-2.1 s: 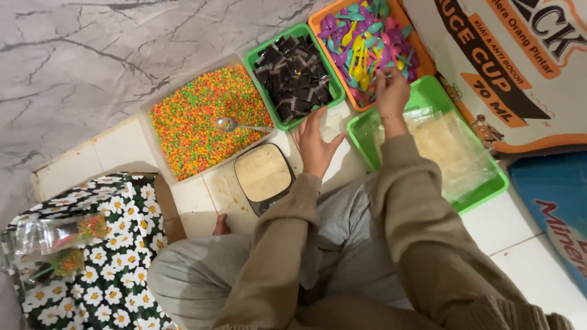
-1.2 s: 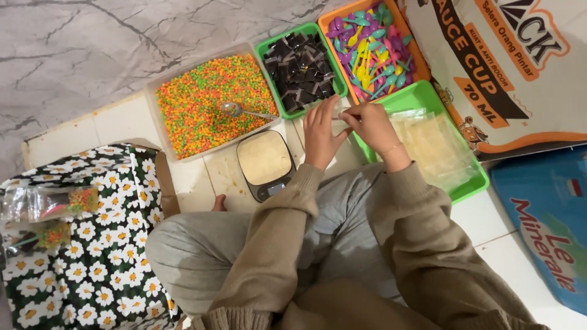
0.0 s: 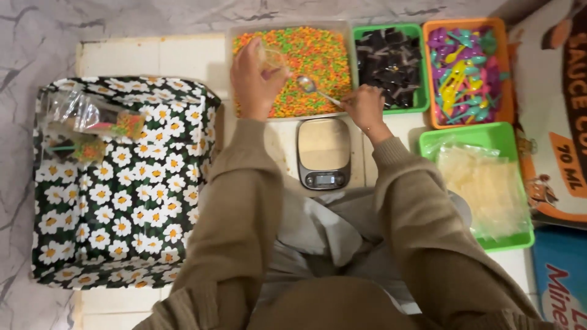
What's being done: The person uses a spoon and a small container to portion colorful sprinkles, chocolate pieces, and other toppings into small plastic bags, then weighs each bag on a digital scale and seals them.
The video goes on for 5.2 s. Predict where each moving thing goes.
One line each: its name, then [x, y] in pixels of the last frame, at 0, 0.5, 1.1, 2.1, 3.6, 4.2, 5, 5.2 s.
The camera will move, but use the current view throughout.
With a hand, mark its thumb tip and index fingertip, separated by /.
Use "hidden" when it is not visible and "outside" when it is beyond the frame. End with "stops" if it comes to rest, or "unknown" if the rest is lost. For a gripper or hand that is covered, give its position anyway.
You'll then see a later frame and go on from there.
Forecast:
clear plastic zip bag: [271, 60] [266, 56] [265, 52] [275, 65] [268, 58] [273, 57] [253, 50] [253, 49]
small purple plastic spoon: hidden hidden hidden [274, 68] [260, 63] hidden hidden hidden
metal spoon: [321, 93] [316, 97] [316, 88] [316, 34] [319, 67] [298, 37] [319, 76] [315, 86]
left hand: [290, 72]/[260, 40] [287, 66]/[255, 42] [282, 62]/[254, 39] [289, 72]/[264, 40] [283, 65]/[257, 42] [288, 69]/[258, 43] [262, 51]/[254, 39] [266, 46]/[250, 39]
right hand: [345, 107]/[343, 101] [342, 103]/[344, 103] [333, 77]/[331, 82] [361, 14]/[353, 28] [355, 61]/[349, 66] [335, 26]/[327, 32] [345, 71]/[342, 73] [335, 81]/[332, 82]

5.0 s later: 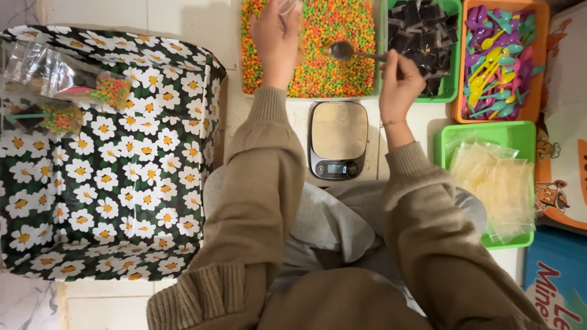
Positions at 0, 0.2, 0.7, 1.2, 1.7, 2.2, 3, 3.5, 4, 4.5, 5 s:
clear plastic zip bag: [288, 7] [290, 6] [293, 11] [301, 19] [309, 20] [306, 15] [296, 17] [336, 38] [374, 67] [367, 123] [348, 128]
small purple plastic spoon: hidden hidden hidden hidden hidden hidden hidden hidden [373, 70] [373, 123] [353, 126]
metal spoon: [360, 54] [351, 64] [350, 65] [371, 7] [364, 8] [373, 35] [348, 78] [351, 72] stops
left hand: [298, 10]/outside [307, 6]/outside [309, 19]/outside [315, 30]/outside [322, 30]/outside [321, 26]/[301, 3] [310, 20]/outside [357, 45]/[336, 2] [336, 81]/[344, 77] [340, 116]/[336, 119] [326, 117]/[321, 127]
right hand: [391, 54]/[386, 55] [375, 62]/[369, 63] [390, 66]/[380, 74] [430, 10]/[413, 13] [413, 8]/[397, 10] [420, 42]/[410, 44] [380, 90]/[393, 80] [347, 49]/[346, 23] [405, 87]/[405, 78] [402, 139]/[395, 136] [377, 143]/[375, 142]

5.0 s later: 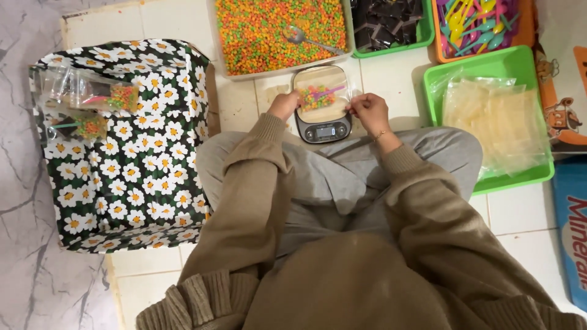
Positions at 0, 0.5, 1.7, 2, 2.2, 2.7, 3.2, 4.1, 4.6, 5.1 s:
clear plastic zip bag: [323, 94] [324, 95] [324, 93] [324, 93] [324, 93] [326, 93] [341, 93] [344, 17] [330, 11] [335, 17]
small purple plastic spoon: [327, 92] [327, 92] [326, 89] [326, 89] [326, 89] [327, 89] [344, 90] hidden hidden hidden
dark chocolate sachet: hidden hidden hidden hidden hidden hidden hidden hidden [384, 21] [359, 0]
left hand: [301, 91]/[303, 102] [299, 87]/[302, 100] [256, 92]/[267, 88] [256, 91]/[268, 88] [256, 91]/[268, 88] [259, 89]/[270, 86] [356, 115]/[324, 67] [368, 38]/[337, 3] [359, 30]/outside [360, 37]/outside
right hand: [353, 101]/[353, 101] [352, 101]/[354, 103] [406, 81]/[404, 81] [404, 83]/[402, 82] [401, 84]/[399, 82] [355, 93]/[357, 88] [366, 97]/[365, 95] [377, 35]/[378, 31] [375, 20]/[374, 19] [371, 1]/outside

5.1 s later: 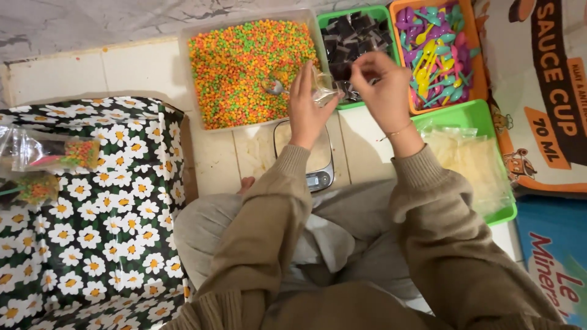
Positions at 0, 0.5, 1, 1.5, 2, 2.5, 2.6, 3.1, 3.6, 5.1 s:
clear plastic zip bag: [323, 89] [327, 88] [346, 101] [398, 152] [410, 215] [398, 221] [396, 218] [394, 219] [388, 220] [362, 228]
dark chocolate sachet: [343, 71] [332, 88] [345, 104] [384, 152] [387, 181] [390, 209] [391, 207] [390, 209] [386, 211] [371, 217]
left hand: [340, 96]/[310, 61] [343, 98]/[320, 61] [355, 98]/[349, 91] [378, 126]/[371, 125] [397, 188]/[392, 171] [386, 189]/[384, 179] [385, 188]/[384, 177] [383, 188]/[388, 181] [382, 186]/[385, 181] [364, 202]/[366, 195]
right hand: [354, 71]/[354, 66] [334, 92]/[330, 85] [356, 107]/[356, 104] [397, 149]/[399, 147] [399, 195]/[397, 188] [394, 195]/[403, 184] [395, 193]/[402, 187] [397, 192]/[400, 183] [393, 191]/[396, 188] [384, 191]/[381, 187]

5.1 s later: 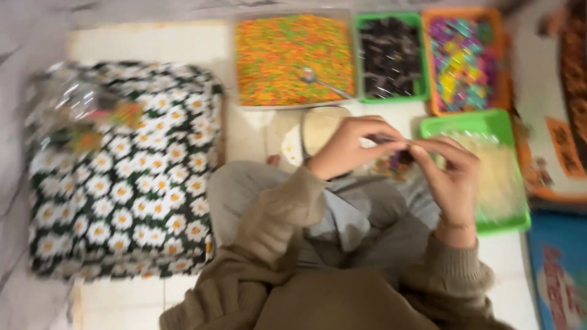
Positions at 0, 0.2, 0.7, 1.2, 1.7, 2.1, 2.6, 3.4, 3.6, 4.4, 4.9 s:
clear plastic zip bag: [396, 158] [364, 134] [83, 132] [55, 141] [60, 140] [59, 138] [53, 141] [75, 119] stops
small purple plastic spoon: hidden hidden [84, 138] [51, 149] [53, 145] [54, 142] [51, 144] [74, 122] stops
dark chocolate sachet: [403, 156] [365, 131] [77, 124] [44, 140] [48, 142] [49, 135] [46, 137] [66, 113] stops
left hand: [398, 146]/[400, 140] [360, 127]/[359, 124] [75, 131]/[71, 129] [40, 144]/[36, 141] [60, 140]/[38, 134] [79, 148]/[69, 145] [73, 156]/[74, 155] [89, 167]/[84, 172] [81, 166]/[72, 167] [275, 130]/[269, 120] [277, 133]/[272, 125]
right hand: [413, 149]/[411, 145] [402, 148]/[410, 118] [421, 148]/[422, 135] [439, 151]/[438, 139] [431, 153]/[431, 141] [430, 154]/[430, 143] [430, 156]/[430, 147] [431, 154]/[431, 144] [431, 156]/[431, 145] [488, 187]/[496, 181] [475, 196]/[504, 200]

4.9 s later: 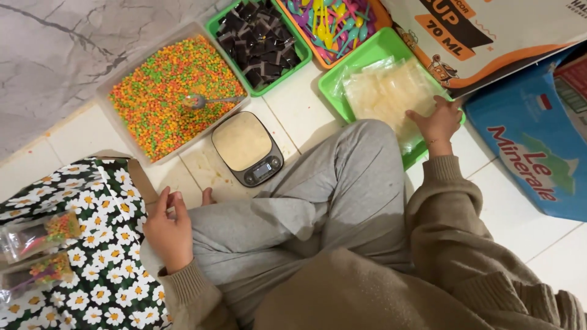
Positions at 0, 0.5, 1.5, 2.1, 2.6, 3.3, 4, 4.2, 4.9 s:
clear plastic zip bag: hidden [434, 103] [307, 88] [300, 89] [296, 94] [301, 93] [302, 90] [306, 89] [309, 100]
left hand: [178, 194]/[170, 188] [176, 193]/[166, 187] [316, 104]/[318, 100] [309, 105]/[307, 102] [312, 106]/[307, 103] [301, 106]/[301, 107] [297, 105]/[291, 99] [303, 99]/[295, 80] [323, 127]/[314, 74]
right hand: [408, 112]/[435, 99] [422, 109]/[443, 91] [314, 88]/[319, 74] [308, 98]/[312, 91] [309, 94]/[308, 93] [312, 98]/[312, 95] [311, 100]/[308, 94] [310, 99]/[310, 94] [318, 98]/[316, 93]

